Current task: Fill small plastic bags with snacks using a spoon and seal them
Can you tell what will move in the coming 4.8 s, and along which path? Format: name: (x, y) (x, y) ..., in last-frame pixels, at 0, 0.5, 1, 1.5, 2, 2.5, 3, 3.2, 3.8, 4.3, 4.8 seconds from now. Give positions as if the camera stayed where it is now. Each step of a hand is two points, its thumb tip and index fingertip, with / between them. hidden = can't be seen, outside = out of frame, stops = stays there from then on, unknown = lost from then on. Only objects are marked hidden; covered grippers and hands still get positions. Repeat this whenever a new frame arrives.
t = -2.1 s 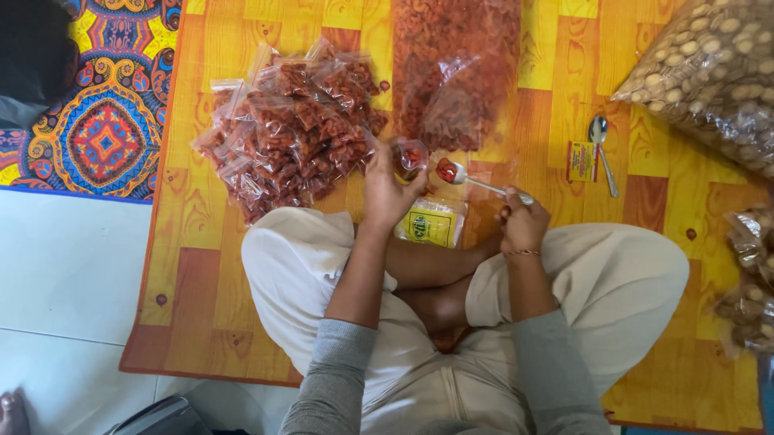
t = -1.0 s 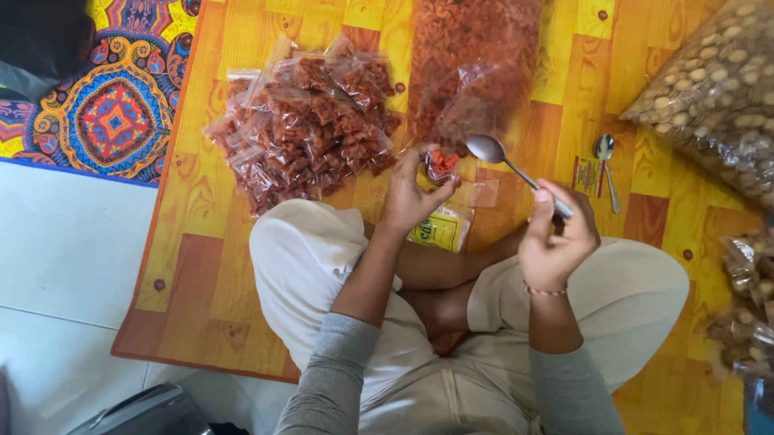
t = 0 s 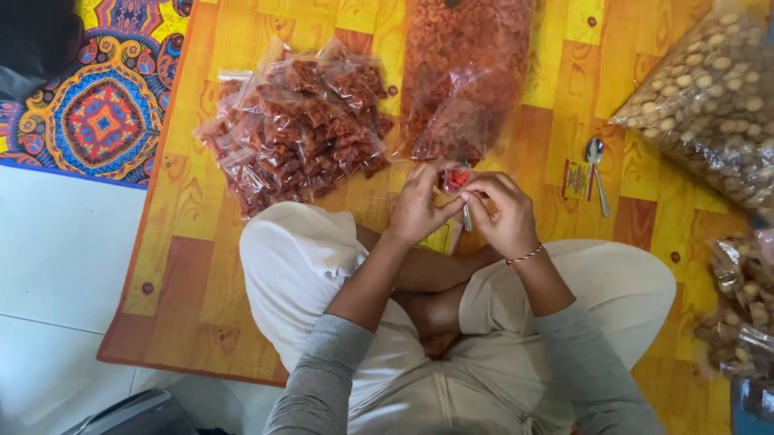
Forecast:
small clear zip bag: (455, 180) (465, 188) (463, 184) (459, 183) (461, 184) (452, 181) (454, 179) (455, 181) (470, 187) (467, 194) (464, 198)
left hand: (464, 200)/(455, 166) (459, 206)/(467, 177) (456, 196)/(462, 173) (449, 196)/(459, 174) (454, 194)/(462, 178) (445, 183)/(439, 162) (455, 177)/(454, 163) (461, 182)/(457, 166) (470, 203)/(468, 175) (476, 191)/(478, 172) (471, 183)/(476, 179)
right hand: (464, 193)/(465, 190) (486, 189)/(484, 189) (476, 183)/(473, 179) (460, 196)/(465, 184) (462, 184)/(466, 175) (472, 179)/(472, 177) (470, 191)/(469, 182) (474, 194)/(472, 189) (472, 190)/(480, 164) (477, 185)/(477, 178) (481, 180)/(480, 175)

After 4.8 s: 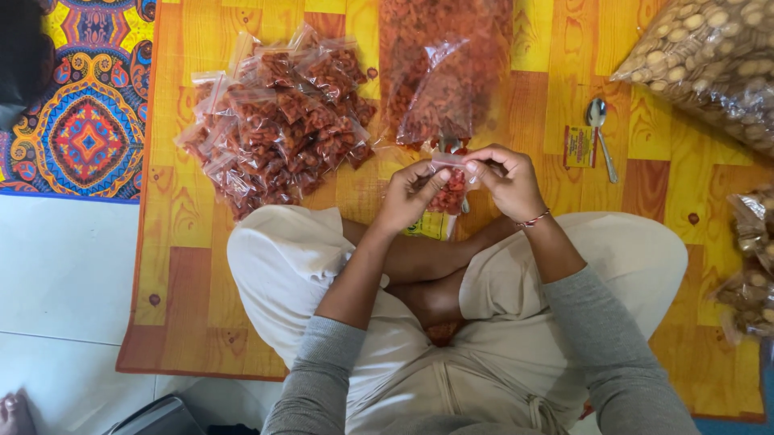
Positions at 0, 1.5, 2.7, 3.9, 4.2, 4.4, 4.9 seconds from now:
small clear zip bag: (449, 185) (446, 187) (436, 206) (451, 197) stops
left hand: (453, 169)/(458, 163) (443, 171)/(448, 165) (437, 172)/(447, 178) (438, 171)/(443, 170) stops
right hand: (466, 163)/(464, 157) (456, 174)/(456, 172) (465, 188)/(456, 163) (468, 172)/(472, 176) (470, 175)/(481, 179) (469, 178)/(474, 172) (468, 173)/(473, 173)

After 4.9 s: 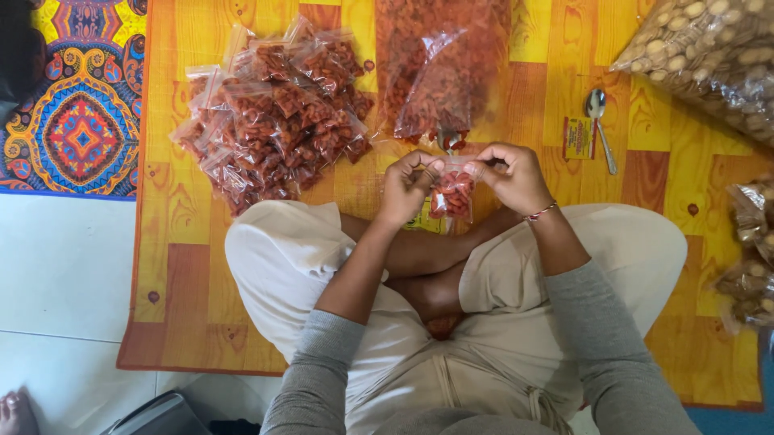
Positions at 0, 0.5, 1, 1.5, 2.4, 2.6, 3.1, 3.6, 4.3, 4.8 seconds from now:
small clear zip bag: (452, 188) (453, 186) (422, 158) (327, 90) (338, 53) stops
small clear zip bag: hidden hidden hidden hidden hidden hidden hidden hidden (439, 175) (438, 192)
left hand: (438, 161)/(441, 163) (449, 169)/(445, 161) (423, 160)/(411, 142) (308, 132)/(292, 120) (360, 157)/(355, 145) (395, 179)/(383, 167) (418, 194)/(422, 187) (428, 200)/(435, 202) (433, 212)/(426, 155) (427, 177)/(430, 182)
right hand: (466, 166)/(471, 165) (473, 159)/(471, 161) (439, 133)/(435, 132) (326, 84)/(332, 73) (330, 119)/(329, 110) (436, 203)/(434, 200) (435, 190)/(427, 188) (429, 196)/(434, 193) (451, 176)/(450, 170) (442, 219)/(438, 191)

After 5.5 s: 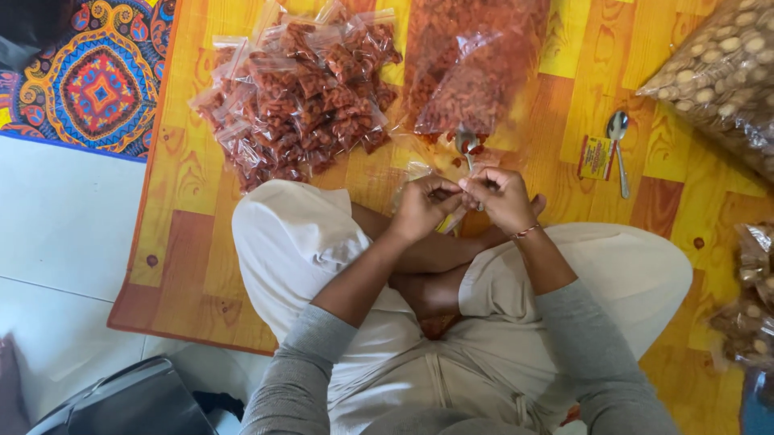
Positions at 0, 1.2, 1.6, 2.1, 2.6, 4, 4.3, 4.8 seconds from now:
metal scooping spoon: (469, 163) (469, 163) (469, 163) (469, 163) (469, 165) (492, 189) (476, 183) (482, 163)
small clear zip bag: (460, 197) (451, 190) (456, 192) (455, 194) (419, 162) (411, 159) stops
left hand: (466, 197)/(461, 189) (444, 185)/(448, 189) (459, 216)/(471, 158) (459, 214)/(466, 177) (442, 175)/(421, 139) (439, 170)/(418, 141) (435, 171)/(414, 142) (432, 172)/(413, 138)
right hand: (460, 181)/(466, 189) (463, 185)/(467, 186) (470, 186)/(458, 183) (456, 196)/(461, 190) (466, 187)/(474, 191) (503, 190)/(521, 187) (491, 193)/(535, 193) (494, 174)/(499, 171)

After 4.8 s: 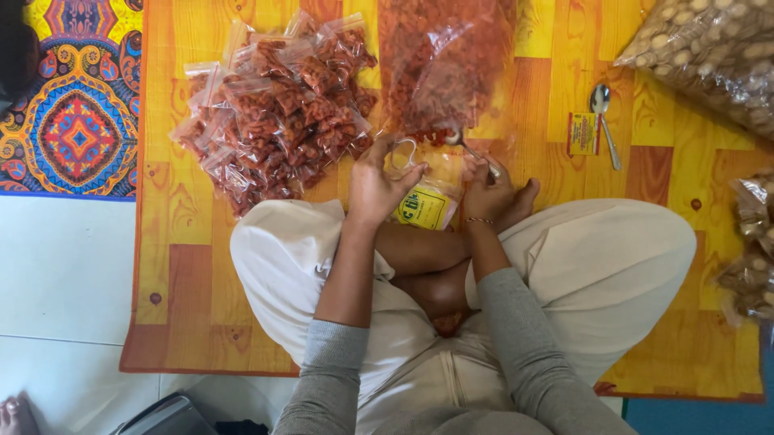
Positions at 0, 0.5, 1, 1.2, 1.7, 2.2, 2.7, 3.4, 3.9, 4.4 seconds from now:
metal scooping spoon: (473, 153) (469, 163) (511, 171) (503, 177) (485, 183) (472, 192) (499, 157) (477, 157) (503, 164) (496, 169)
small clear zip bag: (403, 158) (404, 161) (427, 163) (437, 171) (443, 179) (445, 178) (410, 157) (407, 160) (418, 165) (435, 170)
left hand: (424, 169)/(400, 138) (421, 169)/(402, 137) (442, 177)/(430, 143) (450, 185)/(441, 151) (455, 187)/(449, 143) (458, 192)/(444, 163) (434, 168)/(411, 143) (430, 178)/(411, 150) (439, 182)/(418, 157) (446, 186)/(431, 155)
right hand: (486, 163)/(491, 159) (489, 173)/(530, 171) (537, 176)/(538, 172) (529, 180)/(528, 175) (499, 184)/(495, 179) (479, 196)/(476, 187) (517, 167)/(518, 159) (494, 162)/(502, 158) (528, 169)/(528, 167) (525, 167)/(524, 163)

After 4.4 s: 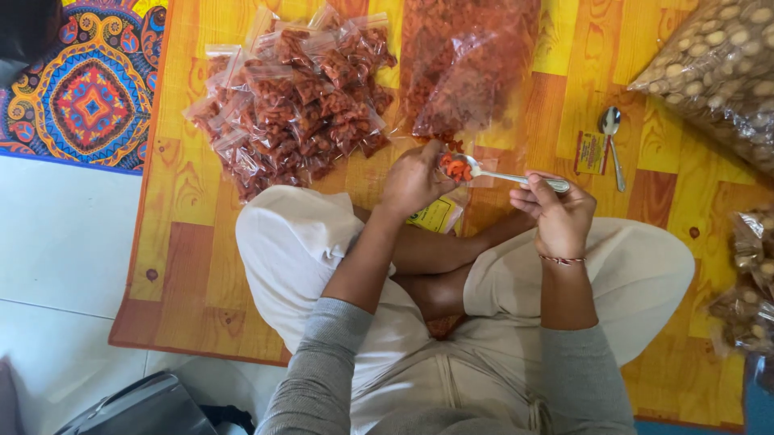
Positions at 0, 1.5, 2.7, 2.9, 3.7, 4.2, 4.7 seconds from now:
metal scooping spoon: (505, 176) (476, 165) (499, 177) (487, 179) (505, 165) (477, 155) (463, 167)
small clear zip bag: (444, 172) (406, 145) (442, 170) (443, 174) (413, 151) (402, 148) (403, 146)
left hand: (453, 188)/(442, 157) (437, 144)/(407, 132) (451, 183)/(437, 156) (452, 192)/(439, 158) (433, 159)/(412, 139) (425, 154)/(397, 135) (427, 153)/(401, 134)
right hand: (534, 177)/(533, 173) (492, 176)/(495, 167) (527, 178)/(524, 175) (510, 181)/(509, 176) (531, 181)/(528, 171) (486, 162)/(485, 157) (479, 171)/(476, 168)

